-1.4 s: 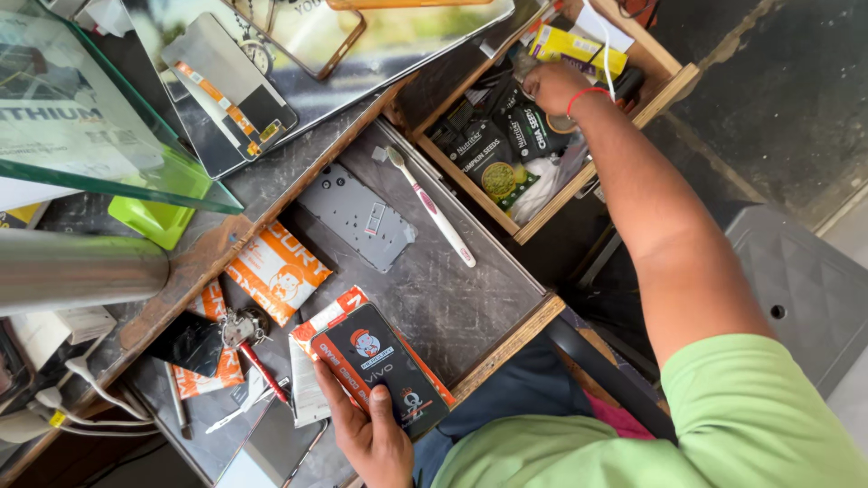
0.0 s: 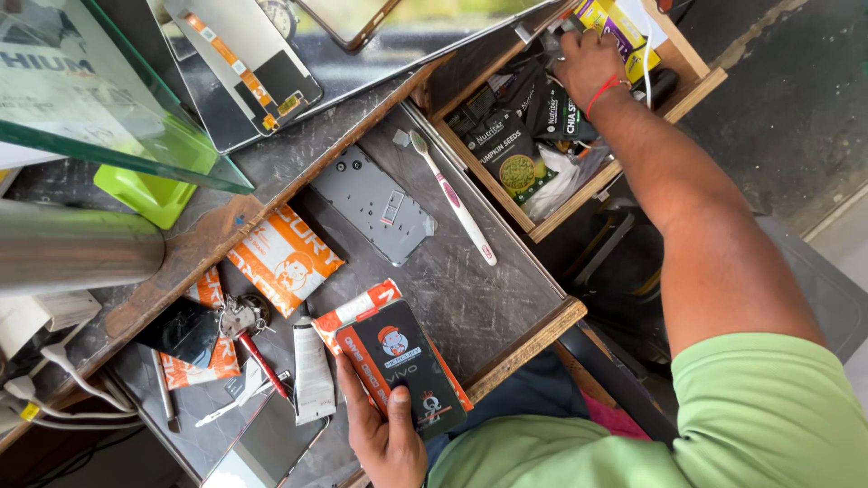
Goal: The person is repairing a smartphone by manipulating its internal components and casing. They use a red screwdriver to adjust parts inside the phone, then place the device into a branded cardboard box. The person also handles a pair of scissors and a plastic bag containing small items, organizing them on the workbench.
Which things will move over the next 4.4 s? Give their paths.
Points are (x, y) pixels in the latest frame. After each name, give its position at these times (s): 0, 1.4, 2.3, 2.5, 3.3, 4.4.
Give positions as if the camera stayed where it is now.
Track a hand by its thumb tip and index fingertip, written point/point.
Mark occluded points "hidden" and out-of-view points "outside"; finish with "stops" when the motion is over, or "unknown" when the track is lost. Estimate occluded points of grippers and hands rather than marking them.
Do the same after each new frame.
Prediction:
phone bundled with black Vivo card and orange Mercury packet: (395, 363) (392, 366) (392, 376) (361, 407) (383, 390) (397, 448)
yellow and purple T7000 glue box: (617, 35) (616, 31) (575, 81) stops
red rubber band: hidden hidden (482, 281) (449, 330) (421, 422) (347, 474)
red rubber band: hidden hidden hidden (456, 291) (444, 319) (444, 319)
red rubber band: hidden hidden hidden (452, 306) (426, 368) (426, 368)
left hand: (399, 388)/(342, 358) (397, 392)/(340, 362) (395, 407)/(339, 371) (367, 431)/(302, 402) (395, 426)/(331, 391) outside/(310, 432)
right hand: (573, 73)/(573, 70) (587, 85)/(594, 64) (492, 264)/(494, 254) (458, 316)/(465, 308) (414, 409)/(414, 410) (419, 447)/(398, 410)

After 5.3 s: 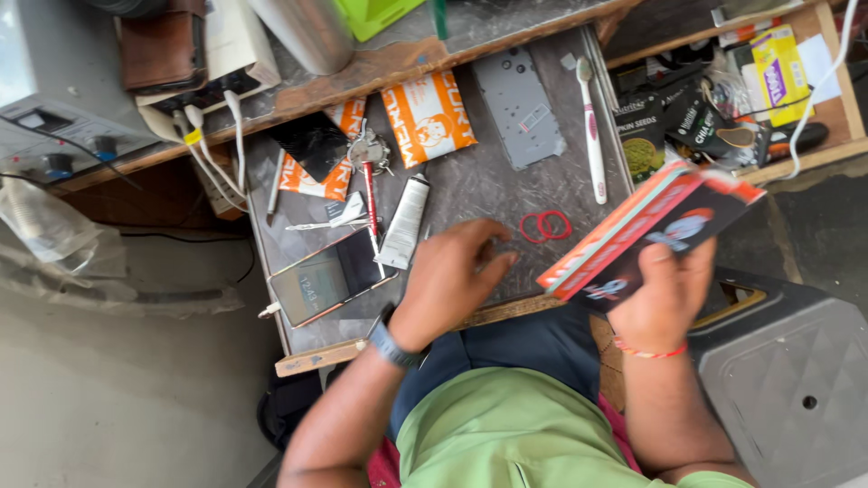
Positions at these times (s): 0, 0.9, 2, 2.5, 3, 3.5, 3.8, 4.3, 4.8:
phone bundled with black Vivo card and orange Mercury packet: (648, 239) (562, 273) (545, 252) (548, 247) (577, 233) (554, 271) (538, 247) (565, 236) (549, 247)
red rubber band: (536, 228) (524, 242) hidden (521, 260) (516, 255) (511, 249) (465, 233) (489, 229) (434, 236)
left hand: (508, 261)/(501, 238) (506, 243)/(499, 236) (440, 349)/(436, 313) (529, 308)/(497, 209) (515, 278)/(496, 240) (487, 257)/(494, 256) (456, 246)/(469, 210) (532, 337)/(483, 219) (441, 245)/(436, 202)
right hand: (652, 251)/(674, 200) (578, 265)/(545, 245) (539, 257)/(539, 233) (531, 262)/(537, 223) (573, 249)/(578, 202) (575, 265)/(547, 250) (557, 232)/(533, 200) (613, 209)/(543, 171) (546, 239)/(554, 209)

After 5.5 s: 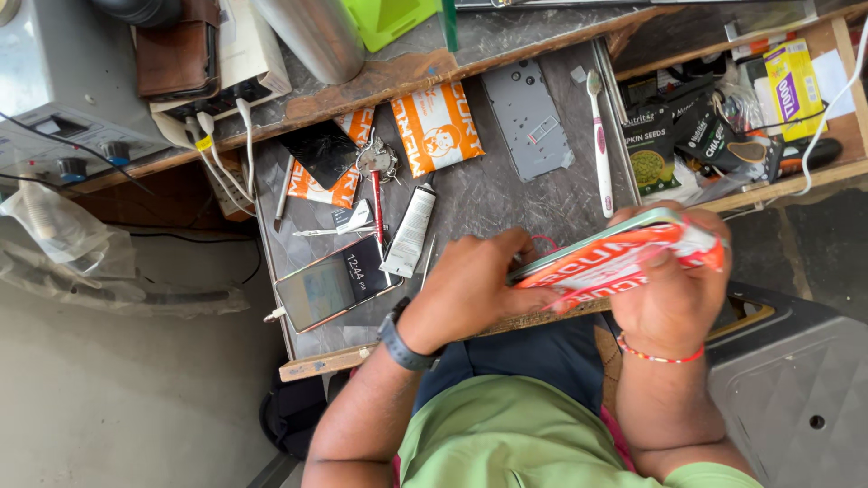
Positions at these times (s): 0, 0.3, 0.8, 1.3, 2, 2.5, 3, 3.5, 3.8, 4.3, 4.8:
phone bundled with black Vivo card and orange Mercury packet: (618, 260) (675, 277) (688, 286) (589, 325) (540, 314) (565, 285) (551, 276) (502, 243) (485, 238) (484, 233) (481, 233)
red rubber band: (557, 253) (607, 255) hidden hidden hidden hidden hidden hidden hidden hidden hidden
red rubber band: (542, 247) (542, 247) (554, 247) (518, 259) (469, 276) hidden hidden hidden hidden hidden hidden
left hand: (562, 311)/(523, 257) (588, 337)/(557, 261) (545, 242)/(541, 236) (546, 270)/(543, 250) (478, 286)/(480, 246) (516, 336)/(498, 286) (512, 306)/(502, 265) (497, 279)/(487, 257) (478, 271)/(470, 251) (479, 263)/(469, 244) (475, 263)/(464, 241)
right hand: (653, 254)/(677, 227) (732, 277)/(754, 258) (742, 274)/(751, 254) (606, 295)/(585, 275) (542, 307)/(534, 290) (594, 267)/(600, 243) (591, 247)/(583, 224) (767, 118)/(756, 104) (756, 107)/(750, 90) (737, 96)/(739, 96) (738, 88)/(741, 83)

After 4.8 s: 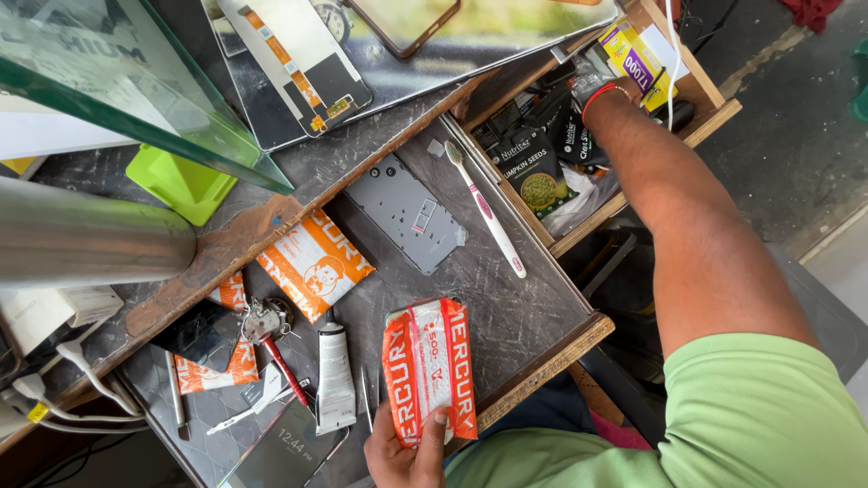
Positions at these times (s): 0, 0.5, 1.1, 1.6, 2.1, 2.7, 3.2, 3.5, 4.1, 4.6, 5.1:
yellow and purple T7000 glue box: (637, 65) (637, 65) (637, 65) (637, 65) (637, 65) (637, 65) (637, 65) (637, 65) (668, 55) (675, 54) (681, 55)
right hand: (589, 102)/(589, 95) (595, 100)/(595, 84) (575, 95)/(582, 99) (590, 106)/(591, 102) (611, 123)/(612, 115) (609, 128)/(602, 103) (608, 132)/(602, 119) (589, 119)/(598, 121) (594, 89)/(595, 66) (584, 95)/(587, 95) (598, 94)/(600, 90)

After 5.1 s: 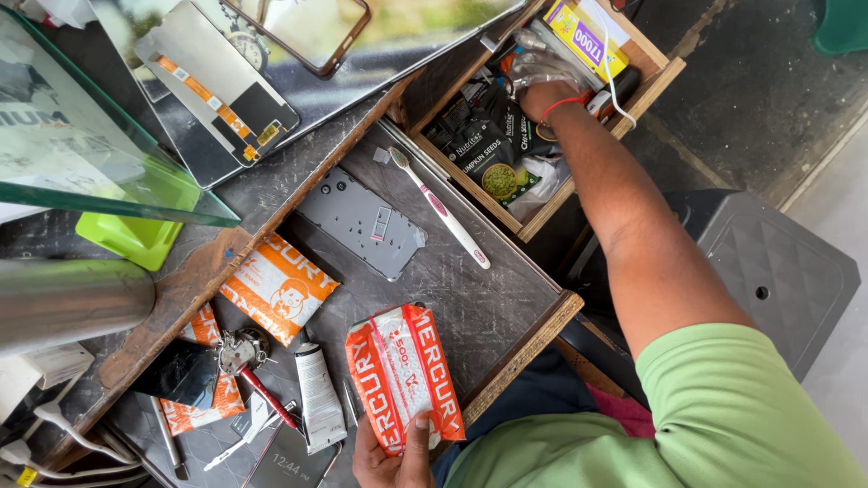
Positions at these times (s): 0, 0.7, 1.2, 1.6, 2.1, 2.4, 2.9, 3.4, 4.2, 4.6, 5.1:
orange and blue plastic bag with clear window: hidden hidden hidden (543, 84) (535, 70) (554, 71) (546, 66) (555, 57) (574, 53) (585, 50) (564, 51)
yellow and purple T7000 glue box: (586, 41) (586, 41) (586, 41) (570, 39) (594, 64) stops
right hand: (522, 93)/(525, 89) (527, 85)/(541, 96) (525, 85)/(528, 82) (577, 80)/(574, 70) (556, 85)/(556, 84) (544, 123)/(539, 122) (582, 75)/(581, 62) (601, 35)/(605, 30) (650, 25)/(659, 27) (652, 24)/(663, 20) (610, 75)/(620, 64)

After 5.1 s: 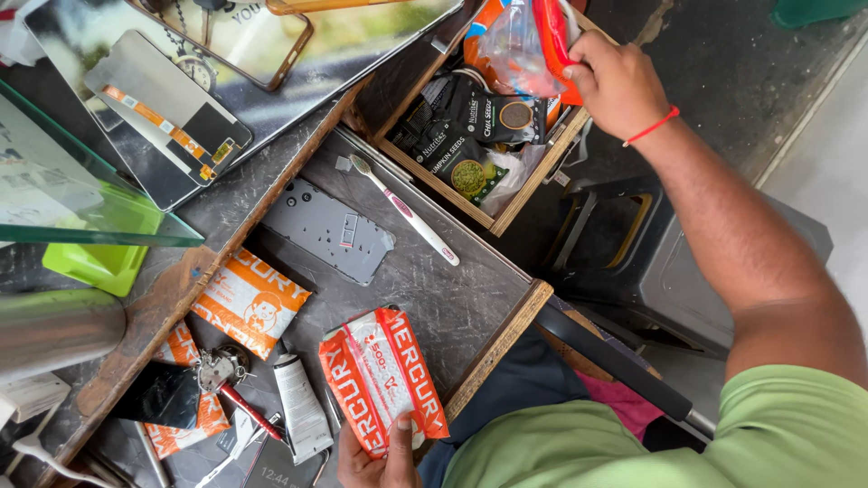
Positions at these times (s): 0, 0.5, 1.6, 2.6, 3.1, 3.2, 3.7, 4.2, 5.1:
phone bundled with black Vivo card and orange Mercury packet: (382, 381) (383, 382) (368, 373) (368, 363) (382, 376) (381, 383) (377, 380) (368, 396) (373, 402)
orange and blue plastic bag with clear window: (522, 47) (520, 76) (702, 233) outside (789, 200) (776, 185) (618, 208) (561, 255) (672, 238)
left hand: (400, 412)/(378, 394) (400, 412)/(377, 395) (391, 394)/(359, 369) (389, 386)/(348, 359) (401, 407)/(372, 380) (398, 412)/(369, 387) (380, 409)/(351, 386) (376, 415)/(321, 395) (597, 428)/(563, 395)
right hand: (569, 68)/(578, 56) (573, 121)/(573, 116) (779, 243)/(800, 240) (786, 181)/(786, 181) (746, 167)/(745, 163) (759, 173)/(760, 168) (670, 207)/(670, 201) (610, 229)/(612, 217) (641, 201)/(661, 193)

